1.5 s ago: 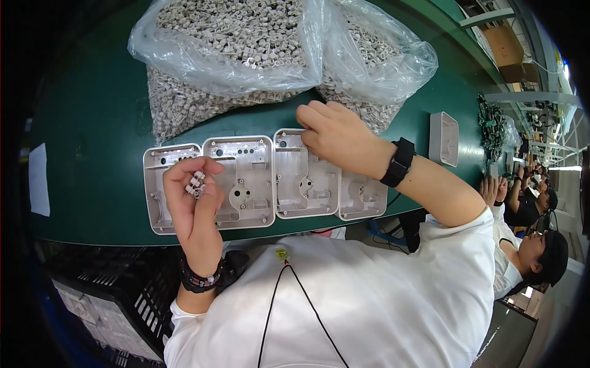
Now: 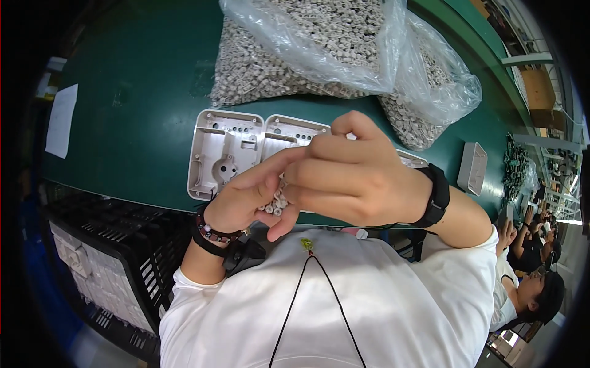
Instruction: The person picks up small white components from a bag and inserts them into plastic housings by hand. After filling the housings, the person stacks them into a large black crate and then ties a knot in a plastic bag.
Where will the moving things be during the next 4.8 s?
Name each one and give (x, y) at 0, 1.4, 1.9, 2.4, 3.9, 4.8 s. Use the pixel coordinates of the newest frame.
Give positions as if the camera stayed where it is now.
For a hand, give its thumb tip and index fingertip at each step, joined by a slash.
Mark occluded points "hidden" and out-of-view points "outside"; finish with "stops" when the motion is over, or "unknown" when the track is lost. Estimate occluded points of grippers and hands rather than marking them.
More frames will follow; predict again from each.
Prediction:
handful of small white components: (276, 198) (232, 175) (220, 184) (226, 186) (146, 168) hidden
left hand: (275, 182)/(311, 161) (238, 176)/(236, 148) (198, 163)/(221, 167) (222, 165)/(233, 185) (136, 167)/(128, 157) (262, 190)/(244, 125)
right hand: (309, 196)/(298, 194) (320, 135)/(315, 131) (233, 195)/(222, 175) (215, 182)/(211, 163) (241, 116)/(238, 113) (368, 125)/(374, 110)

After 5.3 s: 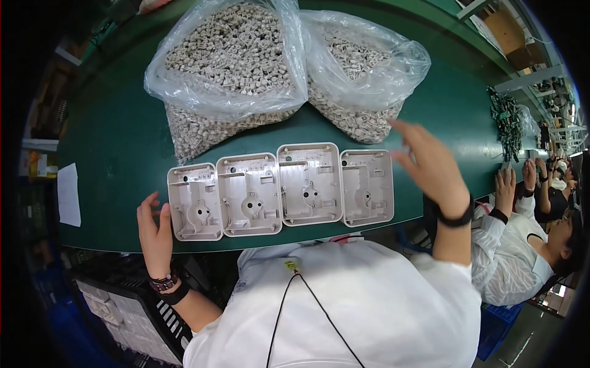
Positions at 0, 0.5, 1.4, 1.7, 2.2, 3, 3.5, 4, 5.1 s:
white plastic housing: (195, 202) (194, 202) (412, 155) (434, 104) (439, 79) stops
white plastic housing: (249, 195) (249, 194) (445, 145) (460, 109) (461, 82) stops
white plastic housing: (310, 184) (309, 184) (466, 135) (477, 111) (477, 87) stops
white plastic housing: (367, 188) (367, 176) (482, 127) (492, 114) (490, 92) stops
white plastic housing: hidden hidden hidden hidden hidden hidden (107, 300) (115, 309) (283, 245)
white plastic housing: hidden hidden hidden hidden hidden hidden (94, 297) (98, 308) (255, 175)
white plastic housing: hidden hidden hidden hidden hidden hidden (88, 272) (89, 284) (333, 163)
white plastic housing: hidden hidden hidden hidden hidden hidden (101, 272) (106, 285) (344, 227)
left hand: (163, 206)/(156, 196) (169, 201)/(167, 194) (414, 185)/(412, 171) (432, 133)/(431, 119) (431, 154)/(432, 144) (94, 299)/(94, 300) (96, 281)/(95, 284) (100, 300)/(97, 297) (295, 221)/(311, 216)
right hand: (397, 152)/(394, 121) (382, 193)/(388, 164) (476, 125)/(478, 126) (492, 121)/(489, 122) (490, 129)/(495, 125) (264, 229)/(222, 206) (279, 227)/(239, 199) (265, 226)/(220, 200) (353, 211)/(348, 191)

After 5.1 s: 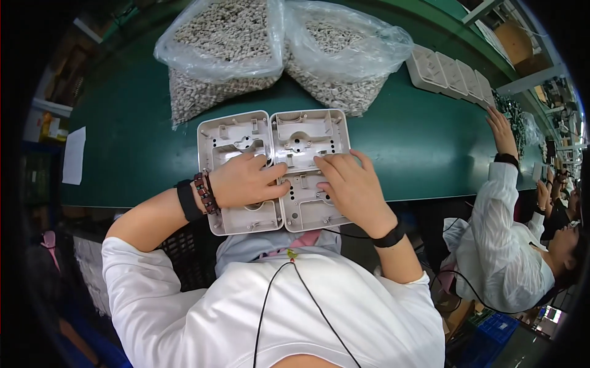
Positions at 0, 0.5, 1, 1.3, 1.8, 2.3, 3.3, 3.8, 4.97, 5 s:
white plastic housing: (244, 204) (240, 203) (227, 203) (189, 200) (161, 148) (157, 150) (160, 142) (165, 154) (160, 150) (160, 150)
white plastic housing: (235, 143) (229, 146) (230, 143) (234, 160) (204, 148) stops
white plastic housing: (311, 140) (299, 132) (293, 129) (321, 133) (296, 142) (266, 144) (256, 138) stops
white plastic housing: (313, 201) (312, 193) (314, 192) (333, 208) (332, 198) (330, 154) (345, 159) (321, 151) (316, 129) (316, 129)
left hand: (266, 190)/(281, 186) (263, 183)/(278, 175) (234, 184)/(237, 168) (216, 194)/(218, 188) (177, 167)/(178, 163) (251, 195)/(261, 178) (170, 147)/(162, 133) (162, 160)/(148, 151) stops
right hand: (324, 186)/(318, 162) (320, 169)/(312, 159) (321, 165)/(315, 156) (351, 179)/(345, 169) (335, 169)/(328, 165) (308, 143)/(300, 140) (321, 197)/(340, 184) (312, 181)/(324, 177) (315, 37)/(314, 34) (316, 36)/(315, 33)

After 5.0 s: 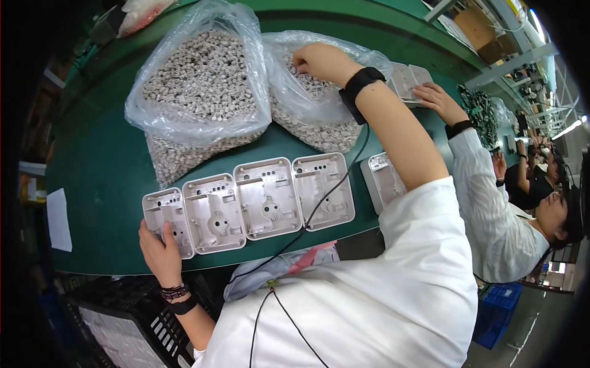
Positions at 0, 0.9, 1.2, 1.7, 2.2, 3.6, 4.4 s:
white plastic housing: (383, 181) (386, 185) (386, 187) (368, 181) (372, 180) (281, 174) (282, 182)
white plastic housing: (474, 172) (474, 172) (474, 172) (419, 173) (336, 181) stops
small white plastic button: hidden (430, 202) (434, 158) (405, 184) hidden hidden hidden
left hand: (165, 224)/(144, 219) (365, 229)/(382, 204) (371, 222)/(382, 198) (365, 203)/(367, 178) (368, 214)/(378, 189) (311, 230)/(323, 207) (389, 220)/(406, 194)
right hand: (300, 71)/(298, 66) (435, 202)/(443, 200) (430, 164)/(434, 161) (407, 190)/(414, 187) (435, 177)/(441, 176) (440, 194)/(444, 186) (417, 161)/(413, 158)

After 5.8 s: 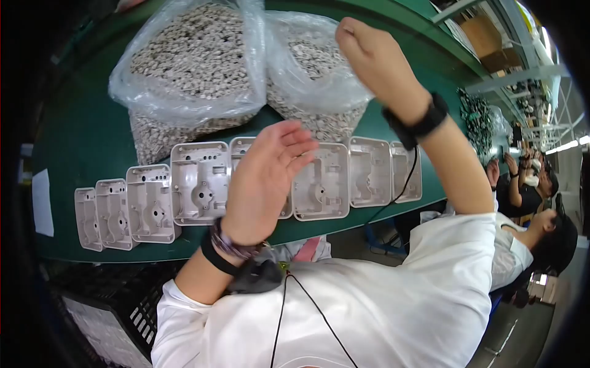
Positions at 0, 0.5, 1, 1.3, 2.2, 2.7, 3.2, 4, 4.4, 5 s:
handful of small white components: hidden hidden (377, 191) (368, 189) hidden hidden (317, 176) (315, 184) (314, 188) hidden
left hand: (296, 145)/(311, 139) (334, 180)/(355, 182) (367, 175)/(376, 186) (376, 195)/(376, 186) (336, 201)/(345, 168) (336, 226)/(338, 185) (315, 139)/(320, 141) (326, 170)/(325, 167) (316, 184)/(310, 197) (288, 209)/(294, 187)
right hand: (333, 46)/(334, 45) (341, 224)/(339, 211) (379, 193)/(358, 163) (387, 196)/(381, 179) (371, 148)/(366, 144) (358, 157)/(357, 146) (330, 198)/(325, 178) (325, 217)/(331, 192) (320, 211)/(324, 189) (314, 156)/(311, 151)

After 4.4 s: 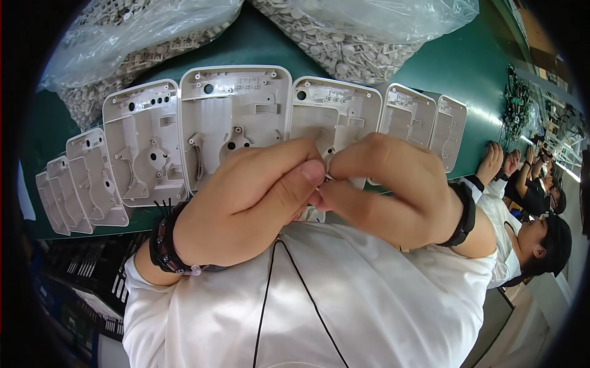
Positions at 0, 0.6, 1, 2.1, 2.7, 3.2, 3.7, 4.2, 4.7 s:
white plastic housing: (406, 120) (406, 120) (406, 120) (406, 120) (406, 120) (406, 120) (406, 120) (468, 116) (499, 99)
white plastic housing: (448, 132) (448, 132) (448, 132) (448, 132) (448, 132) (451, 131) (453, 129) (497, 111) (519, 105)
white plastic housing: (235, 124) (235, 124) (235, 124) (235, 124) (235, 124) (235, 124) (239, 123) (384, 150) (443, 74)
white plastic housing: (336, 124) (336, 124) (336, 124) (336, 124) (336, 124) (336, 124) (336, 124) (436, 137) (479, 96)
handful of small white components: (323, 178) hidden hidden (194, 222) hidden hidden hidden hidden hidden
left hand: (328, 181)/(313, 188) (278, 179)/(291, 146) (245, 171)/(263, 130) (216, 240)/(192, 210) (223, 193)/(205, 163) (218, 206)/(204, 180) (216, 201)/(215, 172) (358, 212)/(375, 183) (436, 117)/(452, 103)
right hand: (325, 212)/(339, 191) (333, 101)/(329, 92) (325, 147)/(312, 126) (197, 227)/(201, 215) (264, 88)/(247, 78) (231, 98)/(223, 87) (417, 152)/(436, 134) (459, 107)/(470, 102) (491, 78)/(496, 81)

